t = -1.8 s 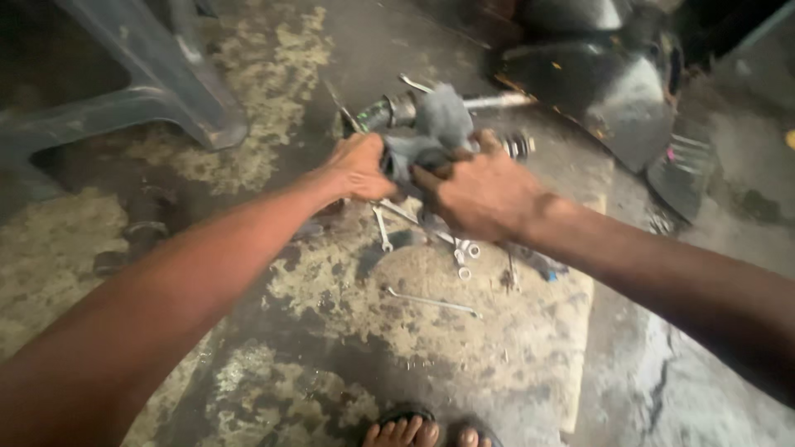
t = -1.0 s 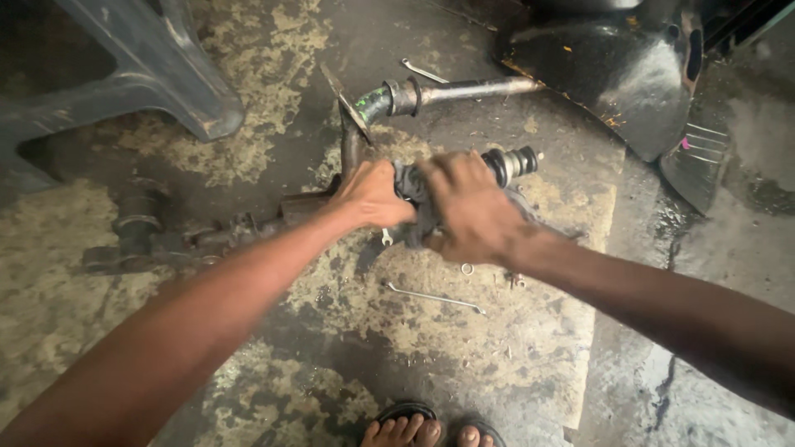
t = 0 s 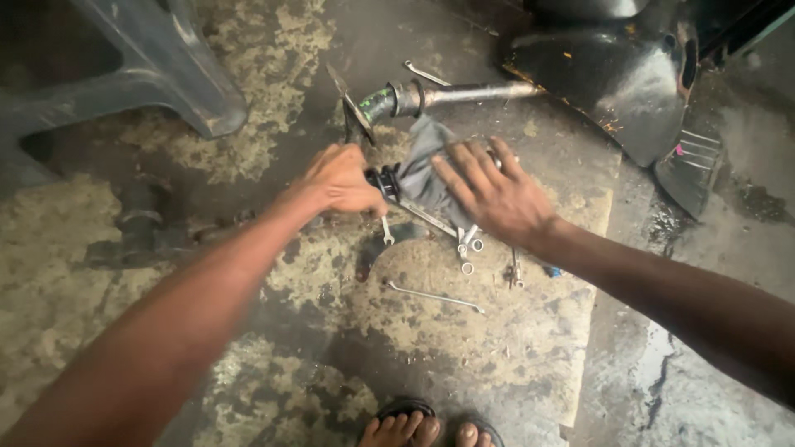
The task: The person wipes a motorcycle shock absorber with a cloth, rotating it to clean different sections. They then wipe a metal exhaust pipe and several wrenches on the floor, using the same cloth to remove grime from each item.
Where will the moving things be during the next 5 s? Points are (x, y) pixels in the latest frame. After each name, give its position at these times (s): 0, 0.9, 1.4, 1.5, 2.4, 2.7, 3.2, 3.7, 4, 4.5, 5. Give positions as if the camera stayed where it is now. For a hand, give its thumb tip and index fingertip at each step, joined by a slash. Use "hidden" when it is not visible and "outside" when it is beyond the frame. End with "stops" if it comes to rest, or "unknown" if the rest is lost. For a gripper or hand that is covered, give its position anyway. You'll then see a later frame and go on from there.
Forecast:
coil-spring shock absorber: (383, 181) (373, 185) (362, 186) (358, 188) (379, 190) (369, 179) (364, 207) (360, 192) (356, 199) (348, 200) (349, 201)
grey wiping cloth: (429, 168) (430, 175) (524, 79) (431, 161) (456, 178) (456, 172) (471, 167) (461, 188) (490, 192) (514, 243) (521, 277)
black rubber bushing: hidden hidden (465, 151) hidden hidden hidden hidden (454, 183) (460, 175) (450, 189) (456, 190)
left hand: (378, 214)/(356, 190) (360, 218)/(351, 203) (342, 222)/(324, 206) (346, 221)/(331, 208) (354, 218)/(349, 208) (410, 199)/(413, 167) (407, 227)/(422, 153) (390, 210)/(392, 195) (397, 207)/(398, 192) (368, 213)/(377, 196) (373, 214)/(382, 197)
right hand: (453, 210)/(433, 153) (465, 197)/(435, 140) (510, 142)/(520, 100) (458, 206)/(446, 134) (474, 187)/(451, 155) (485, 189)/(456, 146) (484, 161)/(492, 168) (473, 182)/(466, 164) (472, 154)/(464, 161) (499, 240)/(491, 214) (463, 165)/(449, 184)

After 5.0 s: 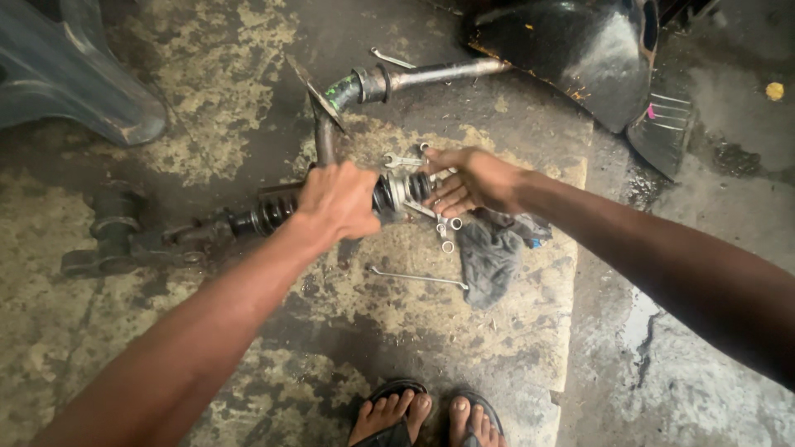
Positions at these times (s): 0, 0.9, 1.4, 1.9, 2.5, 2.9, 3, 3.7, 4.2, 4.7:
coil-spring shock absorber: (320, 206) (321, 210) (313, 211) (323, 212) (323, 213) (323, 212) (321, 211) (318, 214) (304, 212) (276, 226)
black rubber bushing: (425, 186) (428, 184) (421, 187) (423, 175) (423, 184) (421, 191) (421, 192) (420, 192) (419, 182) (408, 175)
left hand: (344, 217)/(353, 199) (347, 219)/(351, 208) (340, 220)/(344, 210) (353, 217)/(354, 207) (353, 218)/(353, 205) (349, 220)/(350, 211) (348, 220)/(350, 212) (350, 222)/(352, 214) (336, 219)/(339, 206) (310, 227)/(310, 210)
right hand: (428, 161)/(417, 181) (433, 164)/(445, 199) (429, 170)/(432, 203) (430, 162)/(433, 165) (431, 172)/(430, 185) (438, 176)/(431, 184) (434, 183)/(431, 194) (444, 178)/(433, 172) (424, 175)/(414, 172) (408, 180)/(402, 175)

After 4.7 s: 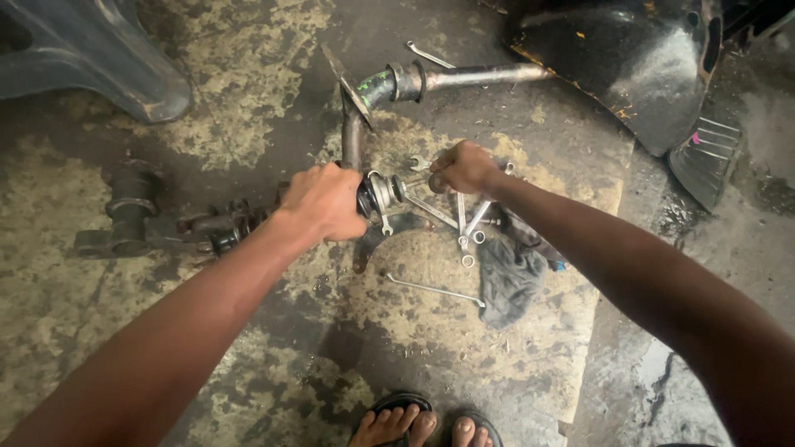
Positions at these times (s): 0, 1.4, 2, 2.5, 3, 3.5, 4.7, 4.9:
coil-spring shock absorber: (304, 216) (293, 220) (324, 208) (356, 216) (335, 200) (335, 203) (346, 209) (340, 207)
grey wiping cloth: (509, 281) (509, 281) (507, 222) (449, 213) (450, 200) (516, 156) (460, 224) (444, 221)
left hand: (339, 220)/(340, 202) (320, 225)/(323, 209) (362, 218)/(361, 202) (388, 231)/(385, 209) (368, 214)/(380, 183) (380, 211)/(374, 198) (377, 227)/(386, 213) (376, 227)/(383, 210)
right hand: (439, 178)/(433, 172) (435, 145)/(448, 139) (523, 204)/(518, 199) (452, 198)/(457, 190) (447, 171)/(430, 180) (507, 142)/(498, 121) (452, 196)/(446, 187) (450, 211)/(452, 199)

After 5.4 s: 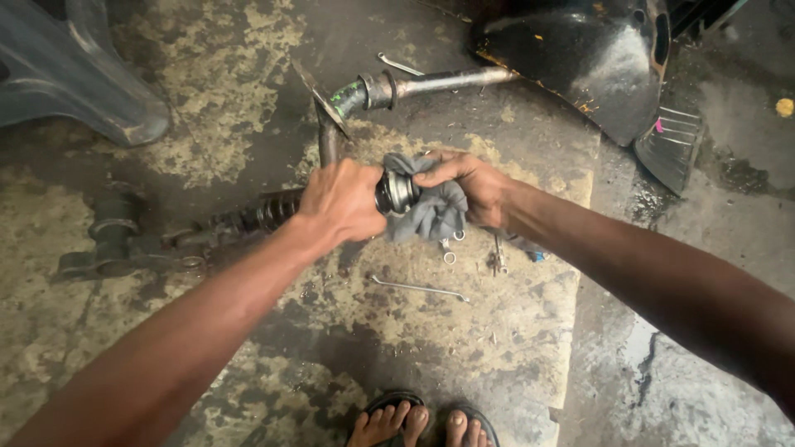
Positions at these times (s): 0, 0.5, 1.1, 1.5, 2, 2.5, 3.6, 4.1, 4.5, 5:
coil-spring shock absorber: (317, 205) (310, 213) (247, 203) (228, 208) (178, 191) (76, 202) (130, 215) (118, 270) (134, 299) (163, 307)
grey wiping cloth: (429, 207) (418, 227) (433, 147) (374, 195) (347, 162) (404, 209) (352, 227) (368, 262) (436, 247) (459, 257)
bent metal fork tube with green paint: (328, 150) (328, 150) (328, 150) (328, 150) (328, 150) (328, 150) (328, 156) (338, 203) (349, 216) (349, 216)
left hand: (358, 216)/(360, 203) (347, 228)/(354, 214) (305, 206)/(309, 191) (300, 205)/(305, 191) (279, 191)/(282, 178) (213, 199)/(215, 181) (226, 236)/(221, 221) (229, 259)/(222, 250) (252, 281)/(262, 258) (256, 292)/(268, 267)
right hand: (413, 181)/(407, 175) (414, 220)/(417, 211) (434, 127)/(429, 118) (366, 180)/(372, 159) (340, 131)/(360, 135) (427, 212)/(412, 218) (325, 185)/(351, 199) (336, 232)/(364, 233) (396, 240)/(426, 234) (423, 262)/(448, 250)

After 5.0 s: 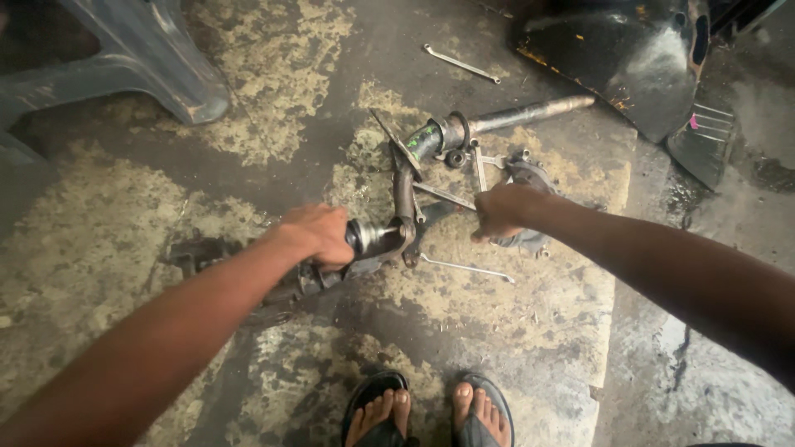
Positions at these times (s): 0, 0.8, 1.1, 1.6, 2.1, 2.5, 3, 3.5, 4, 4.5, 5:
coil-spring shock absorber: (292, 255) (339, 266) (356, 254) (356, 254) (356, 254) (356, 254) (356, 254) (356, 254) (344, 248) (345, 247) (336, 241)
grey wiping cloth: (519, 233) (496, 233) (501, 224) (446, 142) (485, 140) (448, 156) (442, 146) (515, 124) (543, 260) (532, 303) (532, 303)
left hand: (324, 264)/(330, 243) (364, 263)/(369, 204) (393, 246)/(395, 188) (428, 174)/(430, 134) (470, 167)/(482, 92) (400, 89)/(474, 111) (383, 96)/(464, 91) (433, 82)/(499, 127) (407, 231)/(397, 213) (429, 247)/(419, 219) (415, 238)/(417, 219)
right hand: (475, 242)/(498, 232) (474, 236)/(486, 241) (479, 203)/(488, 199) (454, 118)/(429, 137) (485, 110)/(485, 110) (442, 113)/(447, 110) (461, 114)/(452, 124) (496, 101)/(516, 90) (508, 249)/(512, 252) (511, 254)/(519, 238) (456, 167)/(468, 152)

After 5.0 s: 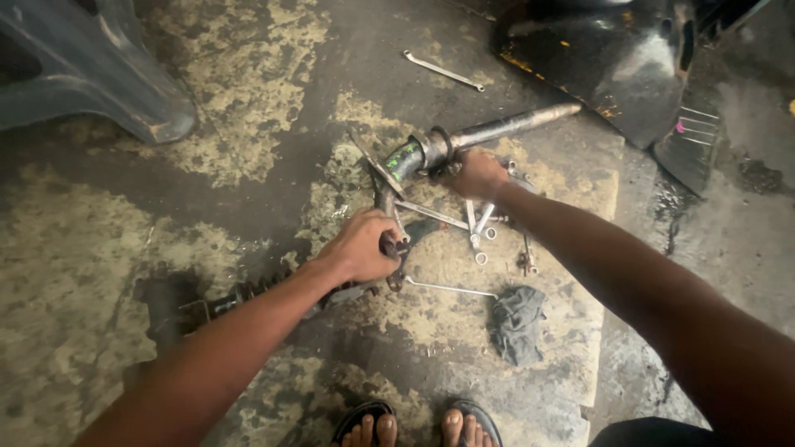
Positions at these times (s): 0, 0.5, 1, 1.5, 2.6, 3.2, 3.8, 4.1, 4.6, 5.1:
coil-spring shock absorber: (304, 279) (314, 289) (317, 295) (310, 297) (324, 284) (327, 279) (325, 274) (327, 275) (325, 273) (316, 265)
grey wiping cloth: (517, 323) (517, 323) (517, 323) (517, 323) (531, 313) (515, 296) stops
black rubber bushing: (450, 170) (434, 213) (407, 248) (401, 247) hidden hidden hidden hidden hidden hidden
dark striped rag: (524, 190) (524, 190) (524, 190) (524, 190) (524, 190) (529, 202) (565, 212) (575, 229) (562, 212) (562, 212)
right hand: (436, 182)/(448, 165) (431, 209)/(438, 206) (405, 264)/(412, 247) (414, 261)/(402, 251) (524, 294)/(523, 281) (518, 237)/(531, 212) (596, 217)/(603, 208) (595, 226)/(605, 215) (433, 365)/(420, 367) (447, 353)/(453, 353)

